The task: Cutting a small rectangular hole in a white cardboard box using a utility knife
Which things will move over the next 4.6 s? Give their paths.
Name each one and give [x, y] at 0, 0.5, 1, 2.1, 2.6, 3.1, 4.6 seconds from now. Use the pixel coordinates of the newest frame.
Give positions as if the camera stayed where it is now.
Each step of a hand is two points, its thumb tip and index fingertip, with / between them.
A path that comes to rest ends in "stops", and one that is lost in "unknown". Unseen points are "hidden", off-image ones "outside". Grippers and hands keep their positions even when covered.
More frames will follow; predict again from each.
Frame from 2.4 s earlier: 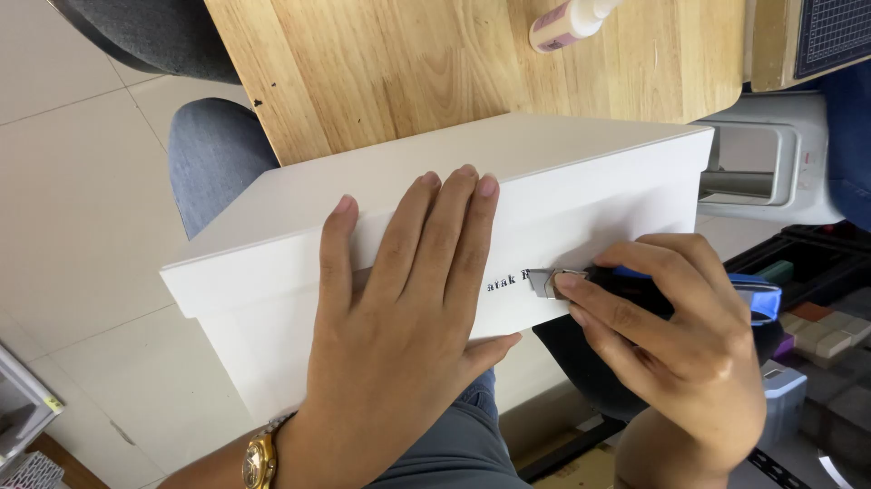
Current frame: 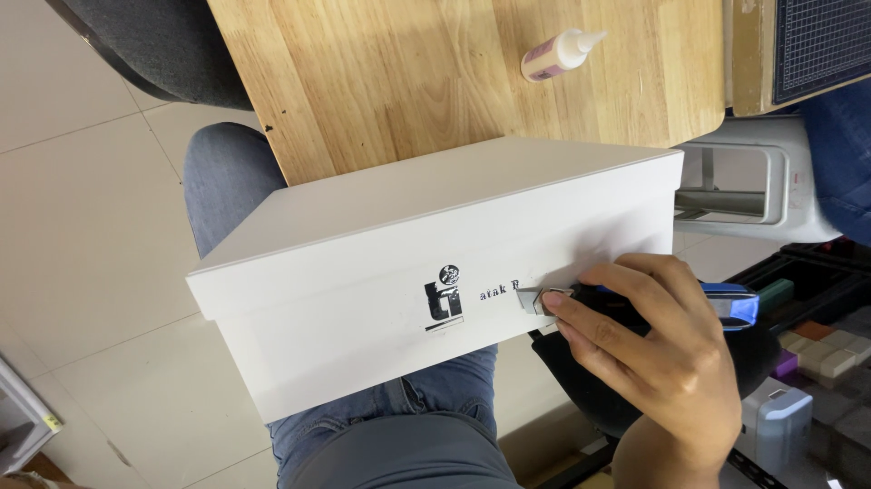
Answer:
blue and black utility knife: [637, 303] [634, 300] [633, 303] [625, 307] [624, 308] [623, 308] [612, 341]

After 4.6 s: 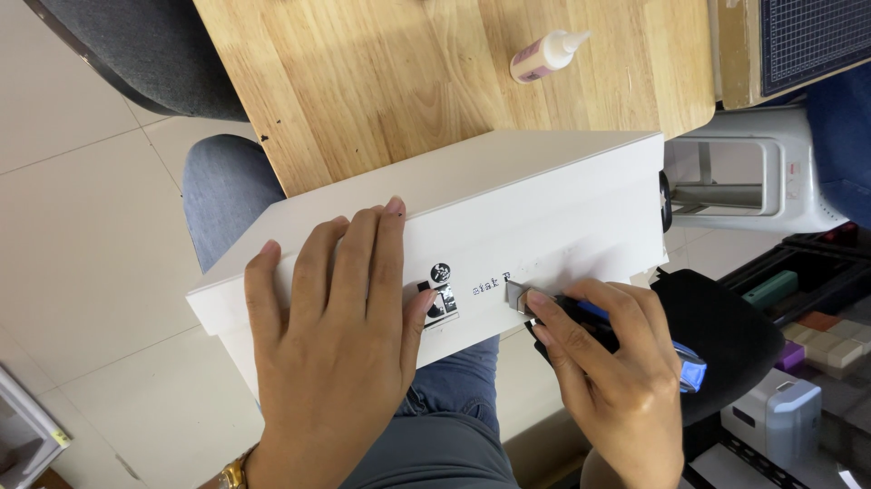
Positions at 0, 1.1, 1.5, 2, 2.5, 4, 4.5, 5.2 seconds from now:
blue and black utility knife: [604, 334] [609, 333] [610, 332] [612, 331] [610, 332] [606, 333] [618, 312] [614, 314]

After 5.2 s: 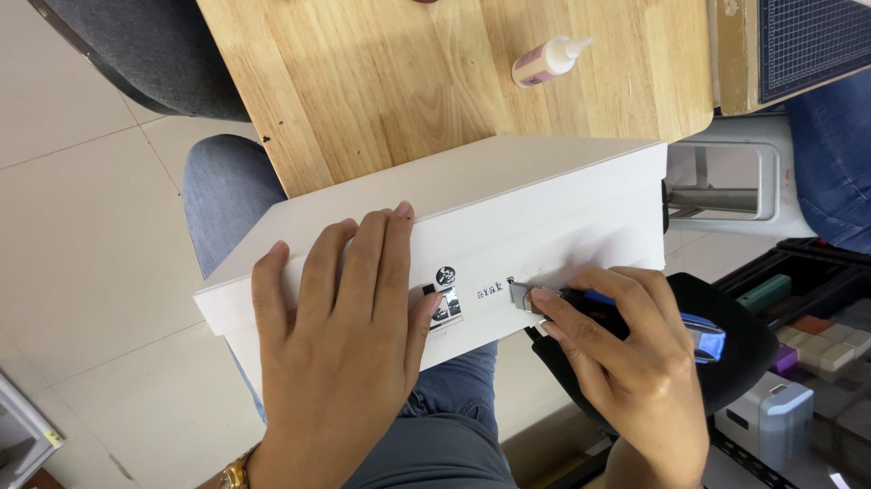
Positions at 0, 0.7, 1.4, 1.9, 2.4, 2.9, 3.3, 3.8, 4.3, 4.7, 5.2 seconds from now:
white cardboard box: [434, 266] [434, 266] [444, 261] [444, 261] [441, 264] [441, 264] [440, 264] [440, 264] [445, 259] [458, 254] [464, 252]
blue and black utility knife: [616, 318] [610, 318] [646, 315] [639, 314] [623, 316] [618, 316] [614, 316] [609, 318] [617, 319] [627, 322] [627, 322]
left hand: [428, 283]/[397, 208] [430, 281]/[398, 207] [517, 257]/[505, 281] [506, 246]/[500, 263] unknown
right hand: [556, 314]/[542, 291] [559, 310]/[544, 289] [602, 315]/[601, 295] [596, 316]/[591, 294] [561, 316]/[550, 293] [559, 310]/[543, 291] [557, 310]/[543, 290] [553, 316]/[541, 293] [553, 314]/[543, 288] stops

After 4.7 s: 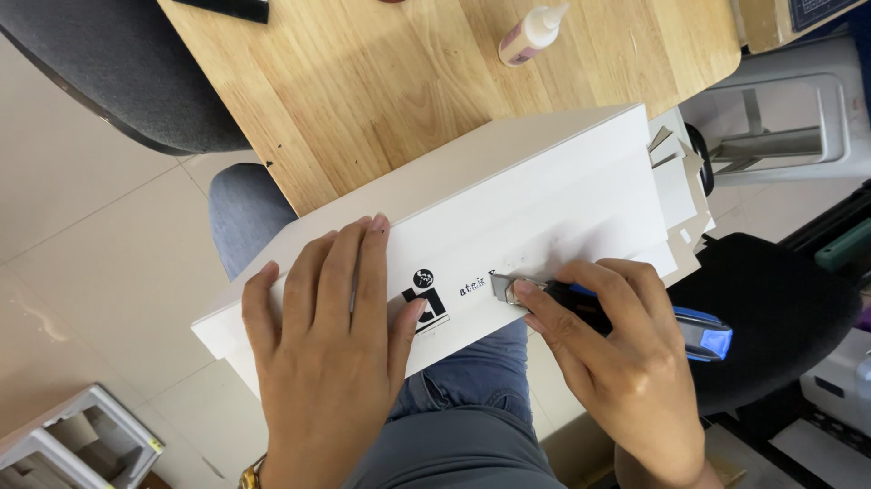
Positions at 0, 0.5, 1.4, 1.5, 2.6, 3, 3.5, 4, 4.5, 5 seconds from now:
white cardboard box: [434, 258] [439, 256] [453, 246] stops
blue and black utility knife: [610, 312] [612, 312] [628, 325] [628, 326] [637, 326] [655, 323] [658, 321] [654, 321] [630, 326] [620, 325]
left hand: [419, 290]/[377, 223] [423, 292]/[377, 222] [430, 294]/[383, 222] [430, 294]/[384, 222] [479, 291]/[460, 260] [490, 262]/[477, 273] [467, 257]/[469, 265] stops
right hand: [537, 307]/[520, 284] [539, 307]/[524, 283] [548, 307]/[537, 285] [548, 307]/[537, 285] [572, 314]/[572, 288] [599, 312]/[596, 288] [598, 308]/[597, 285] [594, 308]/[596, 284] [542, 304]/[545, 294] [533, 296]/[531, 284]

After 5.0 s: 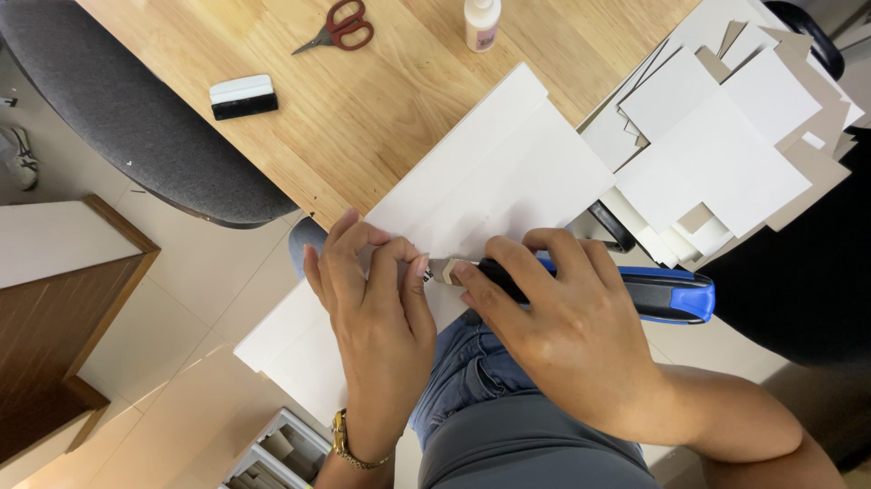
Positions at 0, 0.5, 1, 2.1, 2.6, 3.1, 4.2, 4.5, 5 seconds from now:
white cardboard box: [427, 247] [426, 248] [431, 248] [426, 245] [426, 245] [426, 245] [421, 247] [428, 238] [410, 258]
blue and black utility knife: [572, 285] [592, 274] [617, 264] [626, 250] [615, 270] [618, 262] [625, 270] [616, 279] [603, 277]
left hand: [407, 260]/[416, 264] [402, 261]/[415, 267] [228, 328]/[222, 324] [126, 401]/[137, 455] [140, 400]/[148, 409] [185, 419]/[171, 419] [471, 340]/[380, 280] [531, 351]/[475, 269] [438, 384]/[353, 322]
right hand: [475, 277]/[464, 267] [490, 252]/[483, 237] [571, 251]/[571, 226] [591, 244]/[592, 215] [583, 256]/[587, 230] [587, 250]/[588, 225] [596, 249]/[602, 228] [589, 261]/[593, 240] [576, 262]/[578, 239]

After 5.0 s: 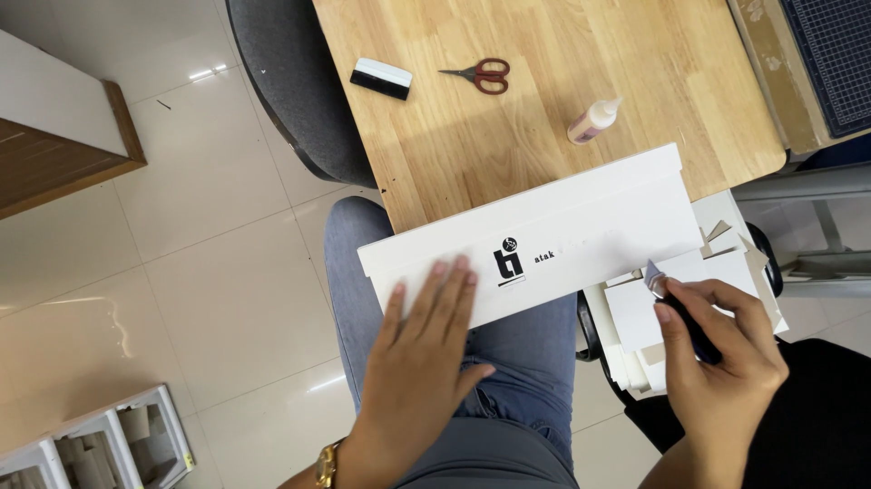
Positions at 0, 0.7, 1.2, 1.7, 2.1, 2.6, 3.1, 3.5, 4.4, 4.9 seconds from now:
white cardboard box: [531, 249] [527, 252] [516, 263] [514, 259] [511, 257] stops
blue and black utility knife: [686, 316] [629, 322] [626, 303] [626, 298] [626, 294] [628, 291] [628, 289] [627, 289] [627, 290] [634, 290]
left hand: [498, 363]/[477, 273] [502, 310]/[484, 210] [516, 334]/[516, 202] [541, 321]/[529, 197] [543, 323]/[529, 197] [545, 310]/[526, 198] stops
right hand: [665, 301]/[677, 282] [581, 310]/[581, 289] [565, 307]/[563, 288] [566, 299]/[565, 282] [568, 297]/[567, 278] [570, 295]/[569, 276] [571, 291]/[570, 272] [570, 292]/[570, 271] [571, 294]/[571, 271] [577, 297]/[575, 275]

